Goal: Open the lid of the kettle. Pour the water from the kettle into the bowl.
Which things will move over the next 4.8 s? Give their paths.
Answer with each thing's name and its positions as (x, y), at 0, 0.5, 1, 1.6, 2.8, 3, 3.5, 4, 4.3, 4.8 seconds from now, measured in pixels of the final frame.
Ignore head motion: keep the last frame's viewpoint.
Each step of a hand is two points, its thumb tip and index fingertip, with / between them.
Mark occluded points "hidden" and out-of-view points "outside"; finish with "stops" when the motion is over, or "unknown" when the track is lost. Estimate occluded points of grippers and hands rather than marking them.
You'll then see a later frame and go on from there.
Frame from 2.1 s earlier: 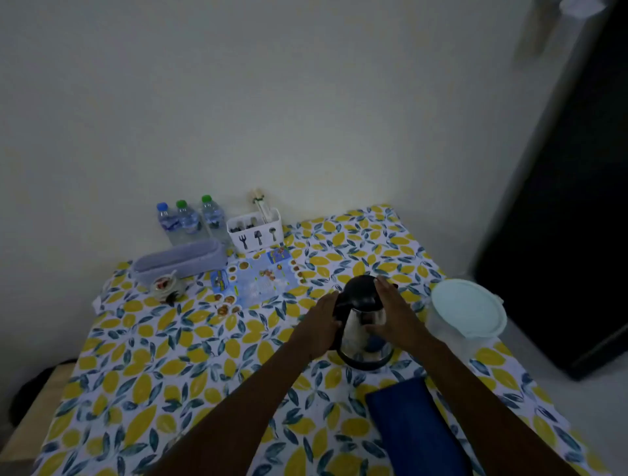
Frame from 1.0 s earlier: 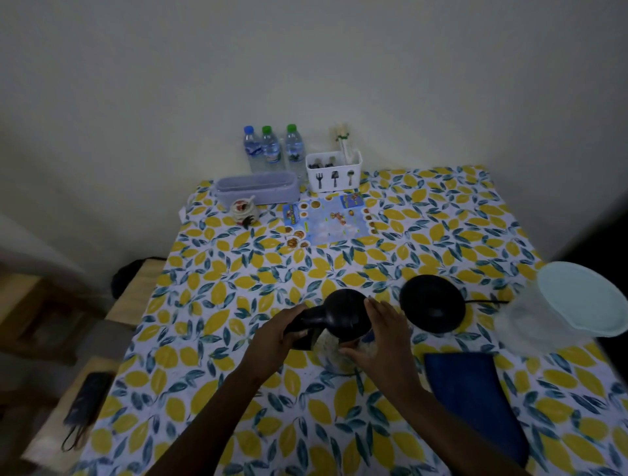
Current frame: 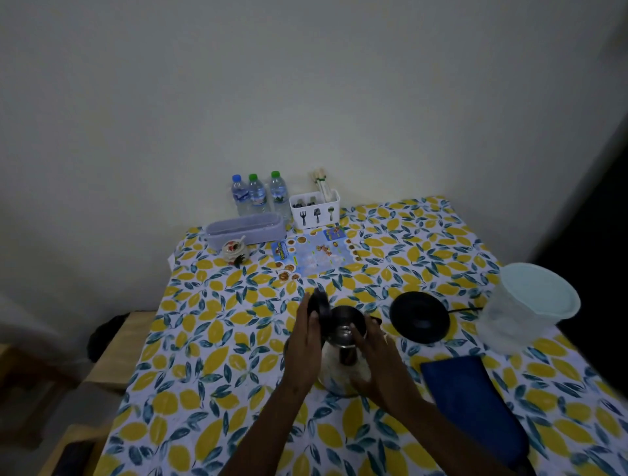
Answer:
clear plastic pitcher with mint lid: (523, 308) (523, 308) (523, 308) (520, 297) (469, 319) (434, 312) (408, 293) (403, 286) stops
left hand: (318, 313)/(307, 294) (308, 328)/(293, 304) (485, 331)/(478, 302) (556, 346)/(543, 299) (514, 357)/(493, 297) (474, 330)/(457, 280) (429, 310)/(387, 267) (420, 299)/(373, 263) (429, 303)/(373, 268) (426, 295)/(370, 269)
right hand: (345, 373)/(355, 323) (357, 369)/(367, 321) (530, 342)/(549, 312) (589, 284)/(574, 282) (511, 289)/(518, 307) (468, 276)/(471, 297) (408, 249)/(433, 262) (390, 248)/(419, 253) stops

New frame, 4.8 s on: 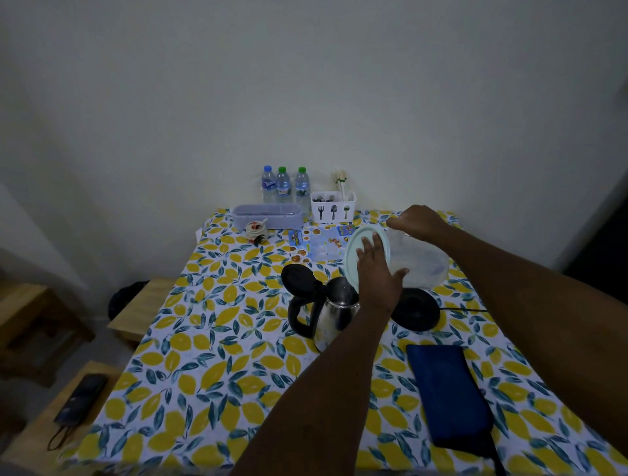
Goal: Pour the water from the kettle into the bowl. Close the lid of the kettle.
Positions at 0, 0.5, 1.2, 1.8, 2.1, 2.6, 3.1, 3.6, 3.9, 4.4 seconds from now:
steel electric kettle with black lid and handle: (336, 312) (336, 312) (336, 312) (336, 312) (336, 312) (336, 312) (336, 312) (336, 312) (341, 315) (349, 321)
clear plastic pitcher with mint lid: (398, 259) (399, 262) (413, 284) (498, 309) (505, 304) (512, 303) stops
left hand: (412, 260)/(370, 232) (410, 266)/(368, 236) (430, 297)/(424, 253) (507, 325)/(528, 289) (517, 324)/(535, 299) (531, 324)/(540, 300) (465, 322)/(471, 303) (340, 304)/(341, 287) (308, 288)/(280, 270) (357, 304)/(361, 284)
right hand: (387, 225)/(410, 230) (387, 227)/(409, 231) (439, 251)/(450, 267) (537, 295)/(535, 306) (549, 293)/(551, 304) (559, 298)/(550, 303) (502, 330)/(518, 310) (365, 335)/(386, 297) (353, 327)/(377, 293) (356, 328)/(375, 293)

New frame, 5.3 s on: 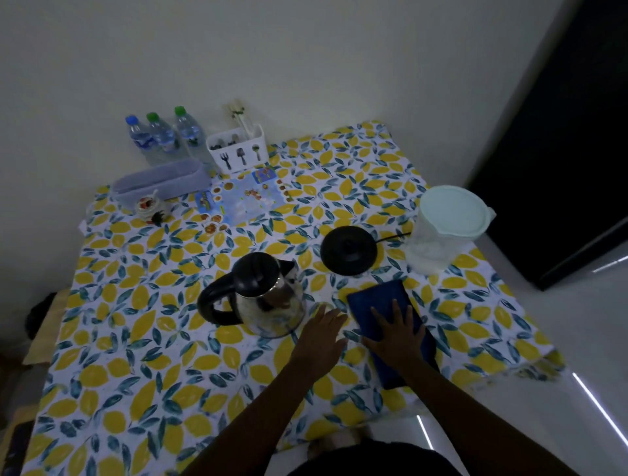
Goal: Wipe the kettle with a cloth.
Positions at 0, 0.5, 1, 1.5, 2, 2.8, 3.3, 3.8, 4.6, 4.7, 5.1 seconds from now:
steel electric kettle with black lid and handle: (265, 294) (265, 294) (265, 294) (262, 311) (262, 316) (266, 299) (265, 296) (267, 290) (265, 296) (261, 296) (270, 287)
dark blue cloth: (391, 329) (394, 321) (284, 264) (247, 284) (245, 286) (260, 264) (291, 279) (277, 329) (275, 251) (253, 253) (207, 308)
left hand: (345, 335)/(343, 311) (337, 329)/(336, 310) (243, 291)/(242, 278) (217, 296)/(211, 285) (216, 301)/(213, 291) (230, 292)/(223, 272) (230, 290)/(222, 270) (224, 296)/(224, 272) (225, 300)/(220, 278) (225, 300)/(207, 289) (186, 300)/(195, 303)
right hand: (358, 336)/(373, 302) (388, 316)/(385, 298) (282, 249)/(276, 226) (218, 272)/(238, 254) (207, 269)/(232, 274) (238, 246)/(253, 252) (293, 270)/(284, 274) (277, 328)/(300, 317) (274, 243)/(272, 247) (234, 245)/(240, 251) (199, 307)/(204, 287)

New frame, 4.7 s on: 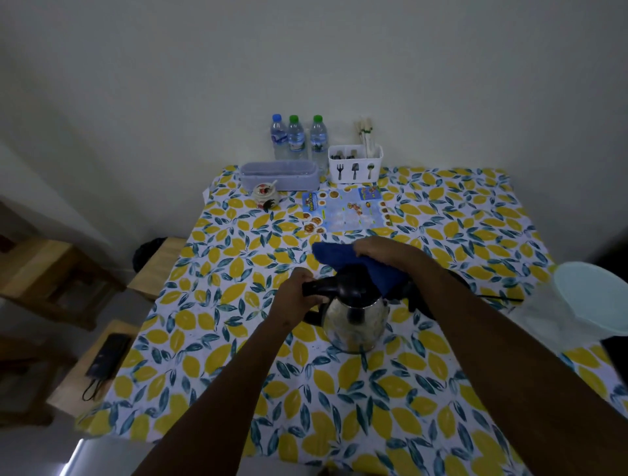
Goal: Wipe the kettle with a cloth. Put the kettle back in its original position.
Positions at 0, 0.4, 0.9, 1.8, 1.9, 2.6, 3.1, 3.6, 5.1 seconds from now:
steel electric kettle with black lid and handle: (354, 309) (364, 303) (362, 302) (356, 312) (357, 310) (357, 307) (357, 307) (355, 306) (460, 269)
dark blue cloth: (365, 267) (306, 301) (313, 301) (367, 268) (388, 278) (482, 394) (488, 391) stops
left hand: (324, 300)/(310, 284) (290, 287)/(298, 293) (298, 298)/(299, 288) (315, 302)/(298, 292) (315, 301)/(300, 290) (383, 381)/(363, 341) (370, 380)/(353, 344) (326, 312)/(306, 288) (428, 249)/(429, 240)
right hand: (350, 254)/(353, 261) (302, 297)/(308, 281) (319, 298)/(320, 286) (362, 254)/(369, 260) (386, 263)/(387, 273) (457, 398)/(467, 375) (434, 387)/(444, 359) (356, 330)/(384, 277) (464, 273)/(491, 230)

